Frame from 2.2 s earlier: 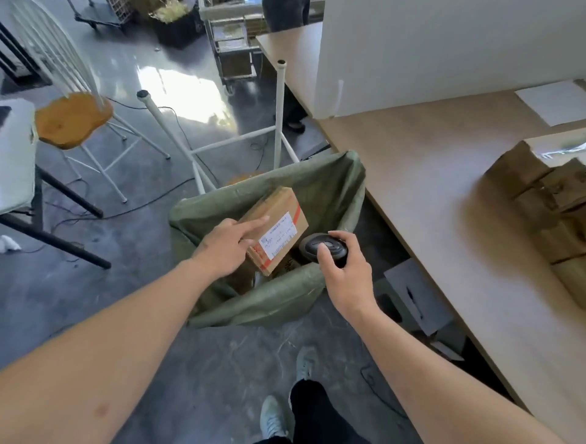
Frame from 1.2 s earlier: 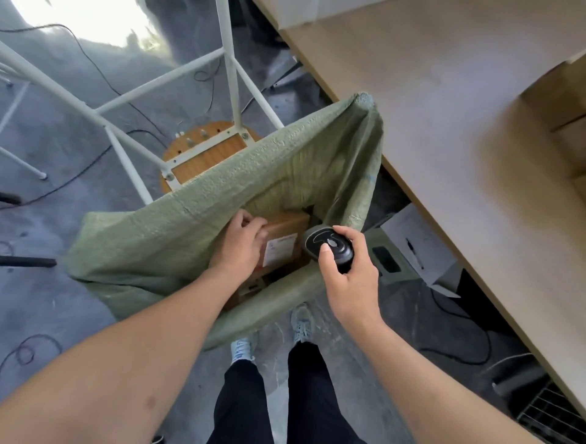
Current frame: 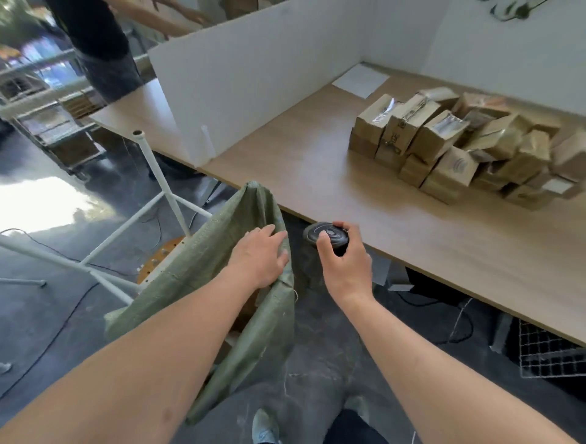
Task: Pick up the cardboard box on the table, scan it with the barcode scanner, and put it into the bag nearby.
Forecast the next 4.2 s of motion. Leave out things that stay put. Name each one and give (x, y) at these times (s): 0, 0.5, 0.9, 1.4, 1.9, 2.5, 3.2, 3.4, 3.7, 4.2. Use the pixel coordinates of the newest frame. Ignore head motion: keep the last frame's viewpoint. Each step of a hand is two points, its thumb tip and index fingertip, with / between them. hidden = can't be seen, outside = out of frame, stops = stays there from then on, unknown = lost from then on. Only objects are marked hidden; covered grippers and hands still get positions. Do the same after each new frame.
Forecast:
black corded barcode scanner: (327, 236) (512, 201) outside outside outside outside outside outside (580, 244) (572, 236)
small taped cardboard box with shipping label: (571, 156) (571, 156) (571, 156) (571, 156) (577, 152) (575, 162) (513, 235) (503, 241) (504, 241) (483, 241)
left hand: (288, 249)/(285, 228) (439, 204)/(430, 180) (550, 176)/(539, 160) outside outside outside (551, 246)/(539, 227) (535, 254)/(529, 227) (540, 252)/(529, 224) (519, 242)/(489, 216)
right hand: (323, 232)/(332, 225) (513, 195)/(519, 189) outside outside outside outside outside outside (583, 241)/(581, 240) (574, 232)/(573, 231)

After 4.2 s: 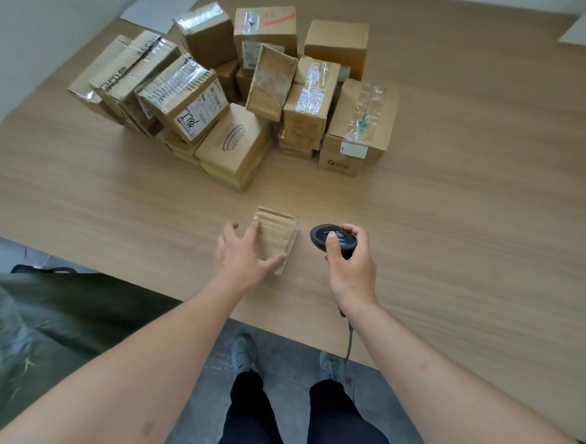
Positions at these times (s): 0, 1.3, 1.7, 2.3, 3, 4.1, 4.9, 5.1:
black corded barcode scanner: (333, 238) (304, 229) (308, 227) (152, 263) outside outside outside outside
small taped cardboard box with shipping label: (276, 239) (273, 227) (273, 223) (150, 252) outside outside hidden hidden
left hand: (280, 251)/(253, 216) (263, 249)/(253, 217) (263, 243)/(250, 209) (121, 284)/(102, 247) outside outside outside outside
right hand: (331, 234)/(339, 229) (303, 229)/(306, 215) (308, 224)/(310, 208) (147, 264)/(150, 241) outside outside outside outside

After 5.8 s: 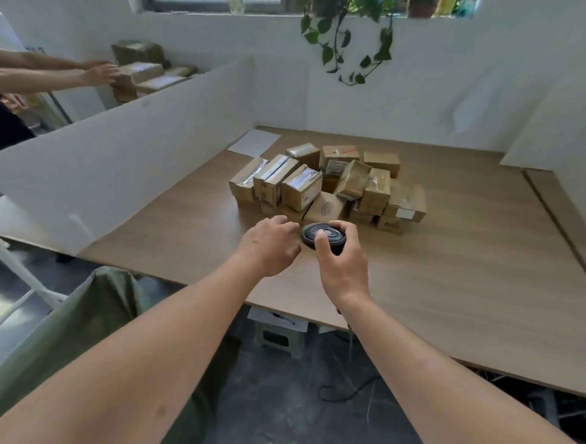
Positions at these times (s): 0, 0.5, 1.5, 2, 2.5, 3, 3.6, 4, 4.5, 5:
black corded barcode scanner: (323, 236) (432, 205) (458, 205) (472, 212) (452, 238) (414, 258) (400, 246) (392, 244) (406, 224) (403, 203)
flat cardboard box with black lettering and shipping label: (406, 201) (406, 201) (406, 194) (425, 206) (404, 240) (369, 265) (352, 246) (346, 248) (363, 233) (361, 206)
left hand: (301, 240)/(298, 220) (401, 213)/(398, 200) (433, 207)/(411, 191) (452, 223)/(432, 198) (435, 258)/(409, 231) (390, 288)/(372, 257) (350, 248)/(354, 233) (341, 255)/(337, 230) (349, 235)/(354, 213) (347, 211)/(351, 184)
right hand: (321, 229)/(330, 223) (432, 201)/(438, 199) (457, 203)/(461, 203) (474, 208)/(476, 209) (452, 234)/(454, 233) (414, 255)/(417, 253) (400, 243)/(403, 242) (391, 240)/(393, 238) (406, 222)/(402, 219) (402, 200)/(400, 195)

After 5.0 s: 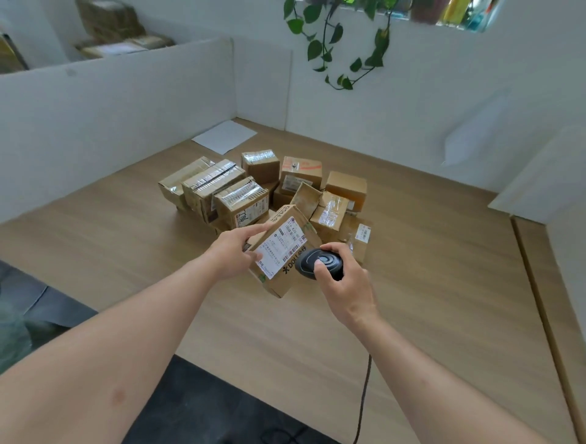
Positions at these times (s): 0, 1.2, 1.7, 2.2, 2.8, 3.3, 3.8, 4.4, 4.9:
black corded barcode scanner: (320, 264) outside outside outside outside (13, 290) (187, 236) (321, 219) (386, 232)
flat cardboard box with black lettering and shipping label: (283, 249) outside outside outside outside hidden hidden hidden hidden
left hand: (260, 254)/(272, 220) outside outside outside outside outside (162, 246)/(162, 222) (291, 210)/(301, 193) (361, 225)/(369, 208)
right hand: (317, 261)/(320, 251) outside outside outside outside (2, 287)/(22, 274) (184, 233)/(195, 224) (321, 215)/(330, 215) (387, 228)/(394, 229)

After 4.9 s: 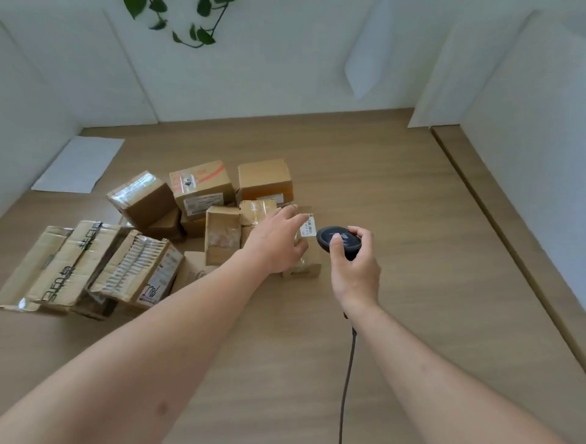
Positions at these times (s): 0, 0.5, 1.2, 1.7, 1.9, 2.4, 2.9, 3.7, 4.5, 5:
black corded barcode scanner: (339, 240) (356, 236) (372, 268) (340, 308) (323, 326) (279, 375) (202, 440) outside outside outside
taped cardboard box with small barcode sticker: (305, 243) (300, 231) (335, 264) (297, 319) (281, 320) (244, 334) (169, 401) outside outside outside
left hand: (305, 241)/(306, 211) (322, 254)/(303, 229) (352, 290)/(330, 251) (300, 352)/(284, 301) (279, 370)/(268, 310) (234, 401)/(221, 326) outside/(149, 402) outside outside outside
right hand: (339, 236)/(347, 231) (356, 233)/(360, 231) (371, 264)/(375, 259) (339, 306)/(340, 297) (321, 323)/(323, 312) (277, 375)/(282, 354) (196, 442)/(201, 411) outside outside outside

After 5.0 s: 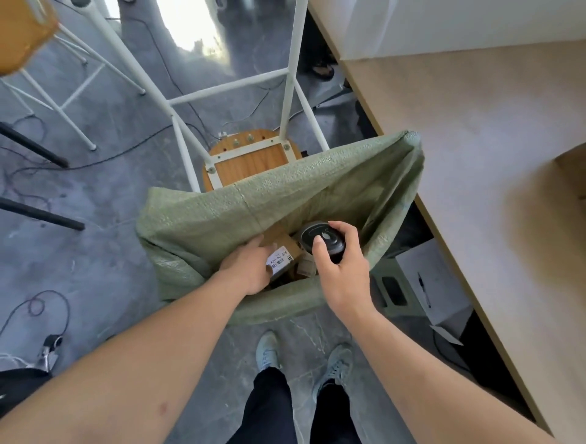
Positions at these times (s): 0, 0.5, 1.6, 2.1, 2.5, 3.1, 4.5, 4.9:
black corded barcode scanner: (321, 239) (373, 247) outside outside outside outside outside outside
left hand: (270, 266)/(275, 241) (315, 260)/(319, 228) outside outside outside outside outside outside
right hand: (319, 239)/(328, 227) (370, 245)/(385, 232) outside outside outside outside outside outside

